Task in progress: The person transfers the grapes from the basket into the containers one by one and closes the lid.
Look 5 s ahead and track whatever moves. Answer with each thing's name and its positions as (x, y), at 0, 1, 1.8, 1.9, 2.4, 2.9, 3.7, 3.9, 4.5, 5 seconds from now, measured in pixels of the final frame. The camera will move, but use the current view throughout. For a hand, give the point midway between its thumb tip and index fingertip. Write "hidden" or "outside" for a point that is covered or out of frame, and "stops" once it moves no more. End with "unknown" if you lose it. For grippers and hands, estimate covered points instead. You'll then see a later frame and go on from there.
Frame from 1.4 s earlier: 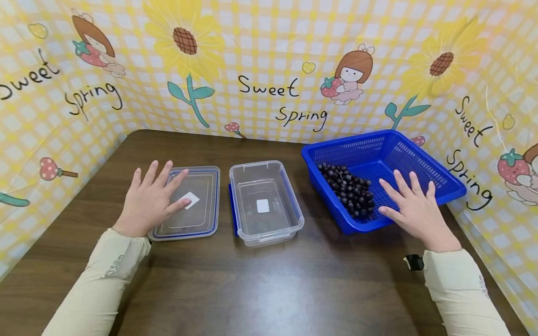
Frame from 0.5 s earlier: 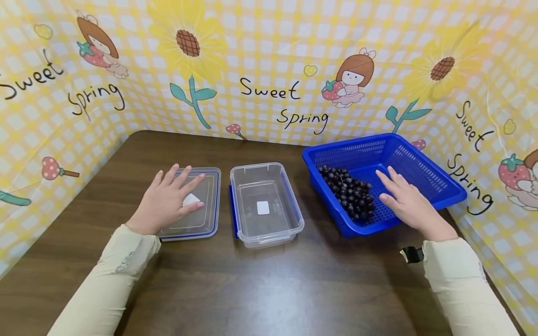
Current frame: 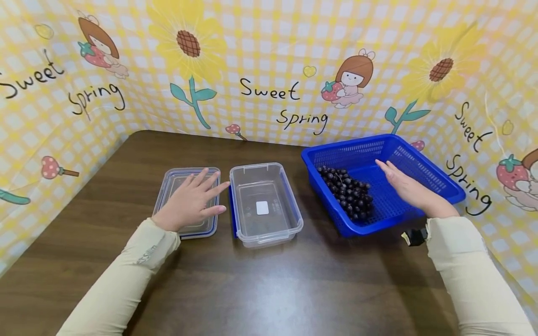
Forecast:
bunch of dark grapes: (352, 194) (352, 194) (352, 194) (352, 194) (350, 193) (348, 193) (349, 194) (351, 194) (356, 190) (361, 183)
left hand: (220, 195) (230, 205) stops
right hand: (369, 164) (349, 166) (341, 181) (341, 183) (337, 186) (335, 186) (338, 186) (340, 187) (345, 182) (345, 173)

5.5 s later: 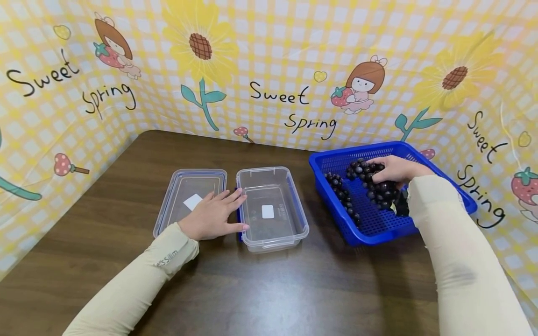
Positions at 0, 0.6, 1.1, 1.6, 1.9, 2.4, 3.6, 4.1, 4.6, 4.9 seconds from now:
bunch of dark grapes: (376, 184) (371, 179) (347, 173) (326, 173) (304, 176) (273, 181) (258, 208) stops
right hand: (359, 172) (353, 166) (332, 157) (310, 157) (290, 160) (261, 167) (250, 198) (250, 202) stops

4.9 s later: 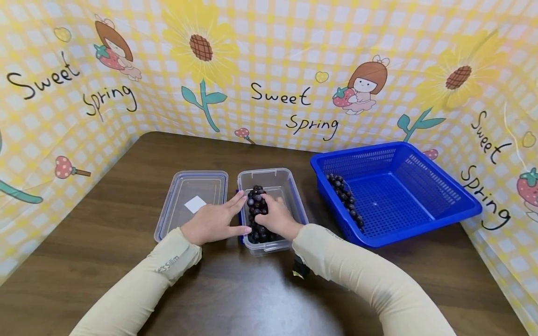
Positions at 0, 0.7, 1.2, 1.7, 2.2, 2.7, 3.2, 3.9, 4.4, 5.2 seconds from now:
right hand: (251, 205) (247, 204) (256, 193) (278, 175) (321, 170) (345, 175) (337, 180) (328, 188) stops

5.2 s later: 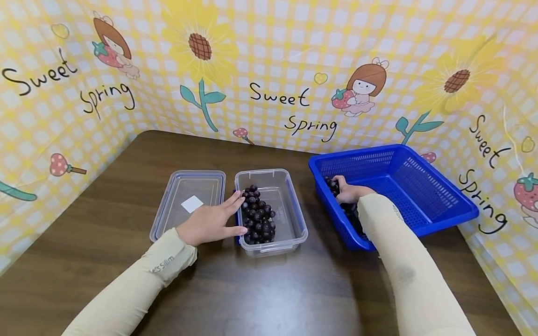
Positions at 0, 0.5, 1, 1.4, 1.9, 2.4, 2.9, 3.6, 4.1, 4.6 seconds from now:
bunch of dark grapes: (345, 203) (345, 203) (348, 203) (353, 199) (360, 198) (362, 192) (356, 184) (335, 173) (312, 172) (292, 176)
right hand: (324, 191) (324, 192) (326, 189) (333, 180) (340, 178) (343, 171) (338, 161) (315, 151) (293, 150) (281, 152)

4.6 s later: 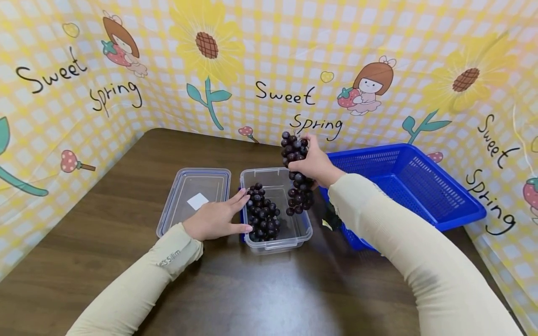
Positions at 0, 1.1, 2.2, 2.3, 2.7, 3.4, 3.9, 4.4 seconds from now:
bunch of dark grapes: (298, 175) (289, 196) (284, 206) (283, 206) (284, 207) (283, 212) stops
right hand: (286, 150) (279, 179) (274, 192) (274, 191) (273, 192) stops

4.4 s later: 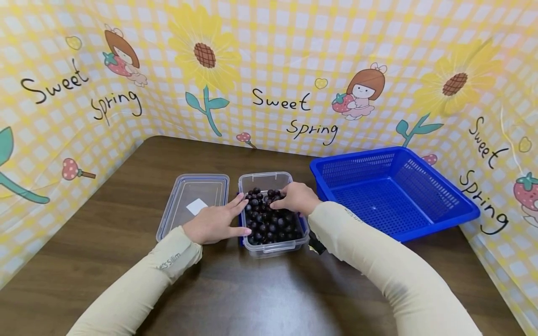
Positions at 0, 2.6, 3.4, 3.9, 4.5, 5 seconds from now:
clear lid with blue seal: (197, 207) (189, 210) (195, 190) (236, 189) (261, 187) (268, 195)
left hand: (242, 215) (148, 218) (155, 201) (198, 197) (222, 195) (223, 198)

